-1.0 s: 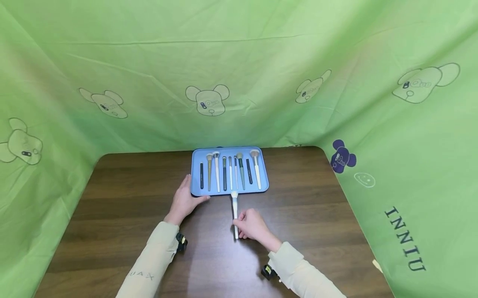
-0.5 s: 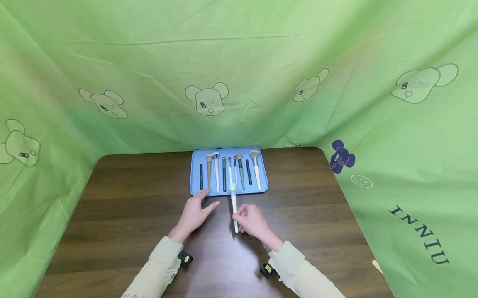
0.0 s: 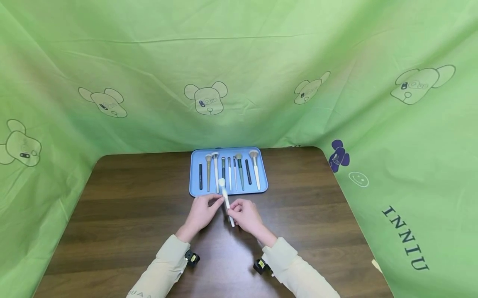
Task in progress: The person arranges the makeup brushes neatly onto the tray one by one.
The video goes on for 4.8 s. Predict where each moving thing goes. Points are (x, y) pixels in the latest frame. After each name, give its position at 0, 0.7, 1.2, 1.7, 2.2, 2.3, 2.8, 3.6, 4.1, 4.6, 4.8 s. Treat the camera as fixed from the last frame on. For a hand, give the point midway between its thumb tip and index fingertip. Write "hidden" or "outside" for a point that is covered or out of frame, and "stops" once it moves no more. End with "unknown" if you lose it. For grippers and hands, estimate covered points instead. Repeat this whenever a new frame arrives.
white makeup brush with white bristles: (227, 202) (219, 191) (217, 192) (210, 190) (202, 188) (201, 187) (194, 185) (195, 172) stops
left hand: (228, 199) (223, 192) (219, 188) (213, 189) (206, 185) (204, 184) (197, 183) (198, 170) (197, 177) (200, 170) (202, 175)
right hand: (233, 213) (227, 207) (224, 206) (241, 195) (262, 183) stops

